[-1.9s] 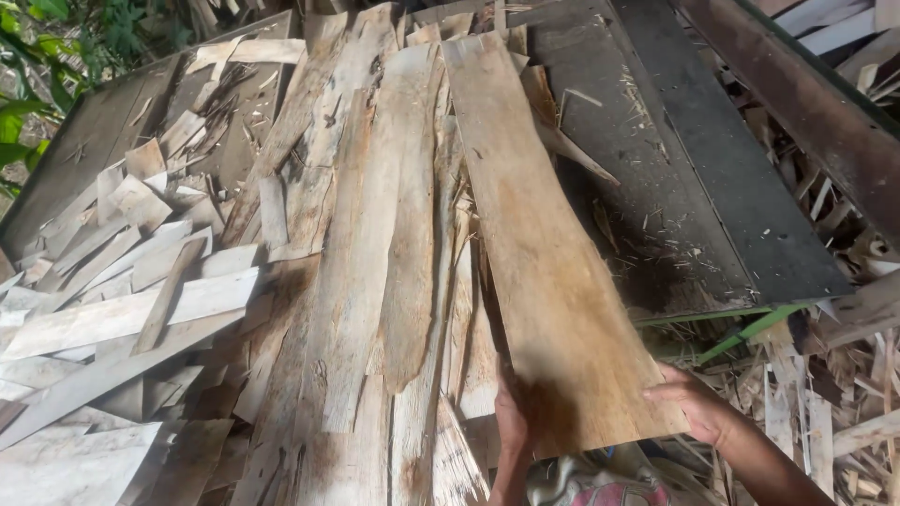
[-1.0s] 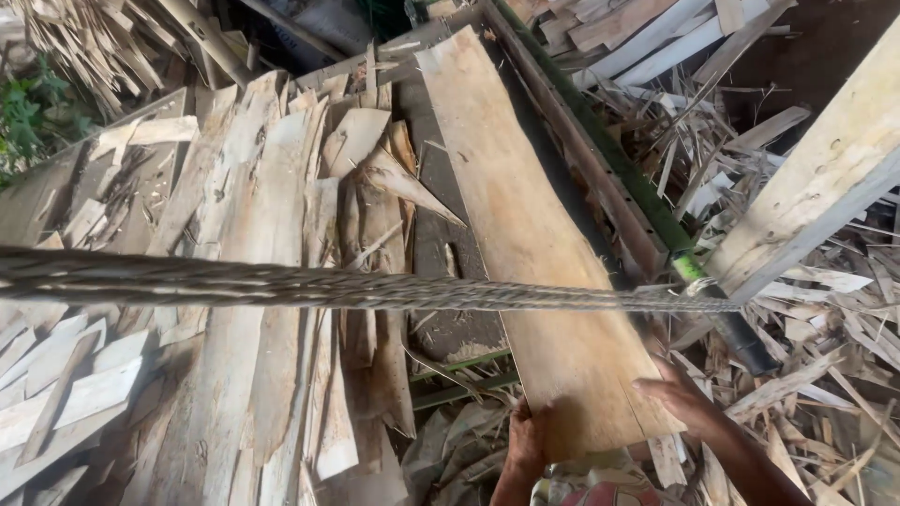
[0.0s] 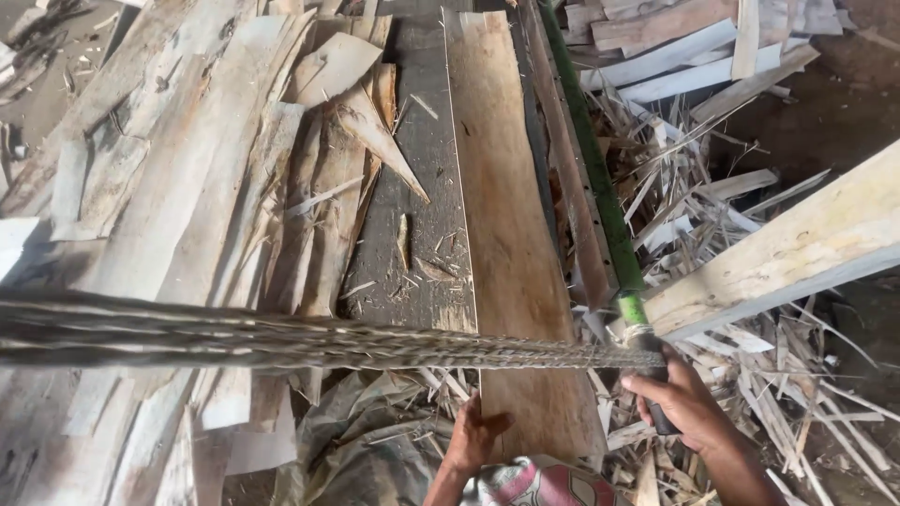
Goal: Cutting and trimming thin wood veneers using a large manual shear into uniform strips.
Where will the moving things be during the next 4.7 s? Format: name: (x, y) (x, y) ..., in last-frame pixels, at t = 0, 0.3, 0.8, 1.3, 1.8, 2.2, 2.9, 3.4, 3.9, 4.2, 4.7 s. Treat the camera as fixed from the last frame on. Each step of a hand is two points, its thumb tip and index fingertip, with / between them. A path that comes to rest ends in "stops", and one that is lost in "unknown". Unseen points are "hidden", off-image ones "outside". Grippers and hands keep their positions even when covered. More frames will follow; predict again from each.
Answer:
wide tan veneer sheet: (506, 232) (511, 206) (502, 192) (507, 187) (512, 176) (515, 183) (500, 183) (501, 232) (502, 219) (498, 209) (507, 223)
green shear blade arm with black handle: (591, 169) (591, 153) (586, 156) (575, 172) (587, 173) (587, 177) (571, 197) (615, 214) (611, 192) stops
left hand: (507, 414)/(502, 386) (508, 396)/(501, 382) (511, 389)/(509, 373) (518, 371)/(512, 348) (508, 308)/(503, 298) (510, 307)/(504, 291) (495, 321)/(492, 304) (477, 384)/(480, 373) (478, 384)/(488, 382) (488, 401)/(488, 389) (479, 402)/(486, 387)
right hand: (626, 380)/(629, 343) (640, 377)/(637, 338) (645, 378)/(642, 343) (625, 381)/(631, 346) (632, 375)/(646, 350) (631, 380)/(637, 357) (621, 395)/(631, 367) (634, 396)/(644, 382) (581, 376)/(562, 363) (569, 394)/(558, 383) (572, 419)/(566, 413)

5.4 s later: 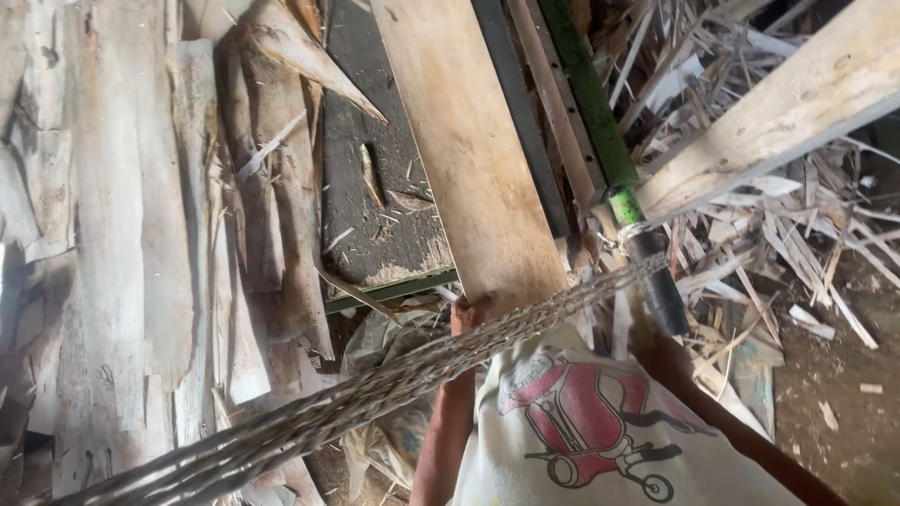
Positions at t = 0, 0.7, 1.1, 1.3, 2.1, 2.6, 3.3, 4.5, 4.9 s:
wide tan veneer sheet: (464, 141) (419, 108) (313, 169) (234, 245) outside stops
long split veneer with forked end: (134, 211) (134, 211) (134, 211) (134, 211) (134, 211) (134, 211) (63, 314) outside outside
left hand: (481, 318)/(495, 301) (480, 296)/(475, 290) (437, 350)/(426, 334) (377, 374)/(369, 363) (332, 394)/(331, 382) (358, 365)/(349, 350) (172, 412)/(176, 420) (80, 427)/(95, 416) (113, 466)/(130, 446)
right hand: (633, 348)/(641, 341) (558, 331)/(550, 323) (528, 309)/(515, 295) (481, 298)/(463, 278) (356, 399)/(344, 393) (422, 370)/(423, 359) (327, 381)/(325, 370) (162, 315)/(174, 295) (254, 305)/(275, 271)

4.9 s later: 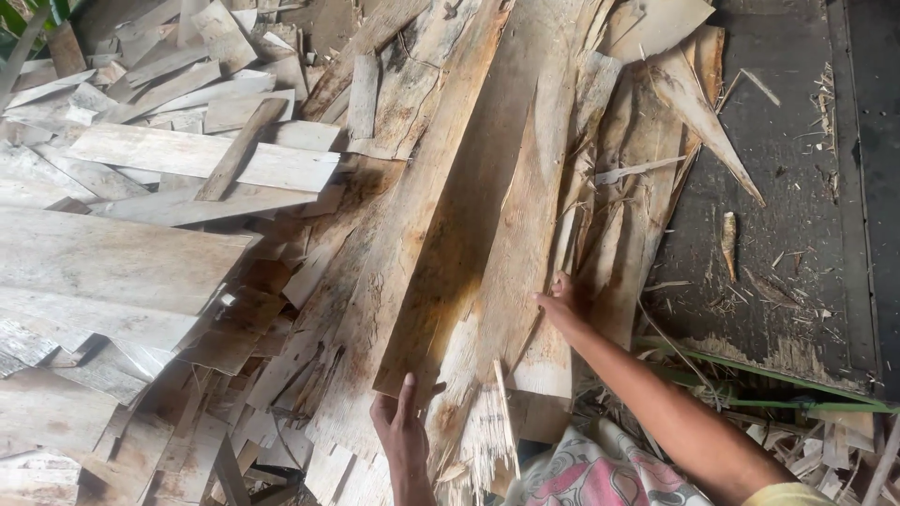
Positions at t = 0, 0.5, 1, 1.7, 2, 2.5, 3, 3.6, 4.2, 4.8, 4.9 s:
long split veneer with forked end: (485, 169) (487, 189) (492, 204) (492, 169) (516, 163) (596, 151) outside outside outside outside outside
left hand: (406, 378)/(414, 365) (425, 353)/(421, 335) (407, 356)/(412, 332) (406, 328)/(403, 305) (444, 318)/(434, 298) (552, 335)/(545, 311) (787, 453)/(782, 422) (833, 437)/(817, 386) (891, 424)/(881, 404) (890, 402)/(849, 371) (886, 387)/(849, 357)
right hand: (534, 295)/(559, 275) (527, 293)/(545, 278) (526, 300)/(545, 281) (522, 241)/(541, 226) (555, 220)/(564, 213) (641, 222)/(640, 208) outside outside outside outside outside

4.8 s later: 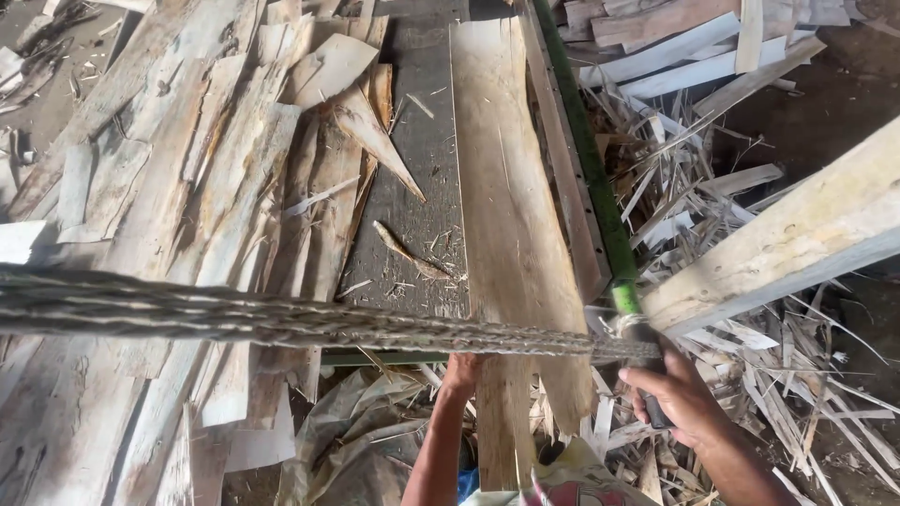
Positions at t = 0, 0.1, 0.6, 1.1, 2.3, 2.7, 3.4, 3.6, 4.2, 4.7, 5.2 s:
long split veneer with forked end: (513, 218) (512, 218) (512, 201) (522, 218) (512, 208) (494, 211) (492, 228) (496, 223) (483, 219) (469, 237) (481, 232)
green shear blade arm with black handle: (588, 162) (588, 161) (579, 163) (581, 182) (566, 188) (574, 185) (585, 183) (583, 179) (580, 149) (564, 165) (584, 161)
left hand: (484, 340)/(475, 321) (474, 331)/(472, 310) (499, 330)/(484, 294) (505, 325)/(490, 291) (494, 310)/(481, 278) (478, 318)/(467, 286) (479, 342)/(467, 316) (479, 343)/(471, 316) (454, 360)/(452, 329) (455, 351)/(452, 343) (464, 314)/(460, 306)
right hand: (623, 376)/(624, 334) (625, 377)/(627, 336) (640, 384)/(641, 358) (636, 393)/(649, 365) (622, 409)/(633, 375) (622, 391)/(634, 367) (613, 378)/(630, 354) (610, 374)/(622, 360) (613, 353)/(630, 339) (602, 365)/(613, 356) (614, 360)/(626, 347)

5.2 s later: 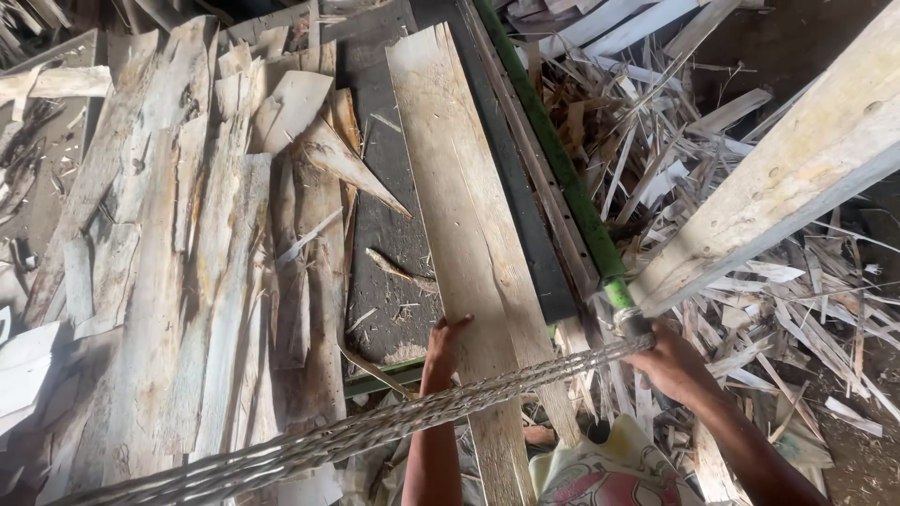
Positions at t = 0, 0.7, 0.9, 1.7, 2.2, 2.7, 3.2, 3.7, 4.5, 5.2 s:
long split veneer with forked end: (471, 239) (402, 222) (384, 216) (376, 251) (407, 239) (430, 230) (378, 272) (348, 309) (319, 317) (321, 301)
green shear blade arm with black handle: (555, 169) (562, 174) (574, 196) (564, 186) (564, 186) (564, 186) (564, 186) (571, 200) (524, 221) (533, 219)
left hand: (466, 325)/(462, 315) (422, 251)/(418, 249) (406, 265)/(397, 256) (379, 302)/(376, 292) (436, 298)/(438, 297) (427, 256)/(425, 253) (403, 298)/(393, 290) (413, 330)/(395, 326) (439, 310)/(424, 311) (444, 306)/(428, 307)
right hand: (623, 352)/(634, 336) (623, 364)/(629, 349) (632, 379)/(637, 357) (528, 350)/(523, 355) (592, 343)/(595, 337) (619, 393)/(615, 395) (642, 348)/(632, 342) (664, 335)/(659, 319) (634, 403)/(635, 368) (644, 410)/(647, 362)

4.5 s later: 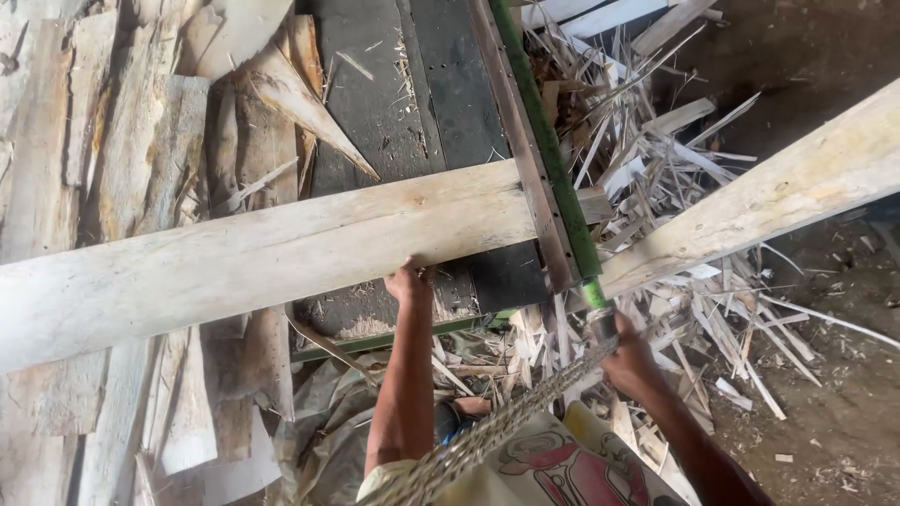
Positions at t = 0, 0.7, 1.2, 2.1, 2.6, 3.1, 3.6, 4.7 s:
long split veneer with forked end: (274, 256) (275, 238) (259, 250) (259, 250) (281, 243) (245, 331) (237, 323) outside
green shear blade arm with black handle: (541, 148) (539, 152) (536, 137) (525, 143) (536, 95) (529, 85) (529, 85) hidden
left hand: (409, 255)/(391, 256) (413, 251)/(394, 252) (431, 260)/(407, 264) (551, 295)/(557, 301) (370, 239)/(366, 243) (290, 360)/(291, 352) (305, 363)/(293, 352) outside
right hand: (600, 346)/(602, 314) (609, 352)/(614, 309) (599, 340)/(603, 300) (586, 350)/(591, 328) (611, 324)/(616, 316) (558, 327)/(552, 315) (482, 350)/(494, 337) (252, 367)/(252, 363)

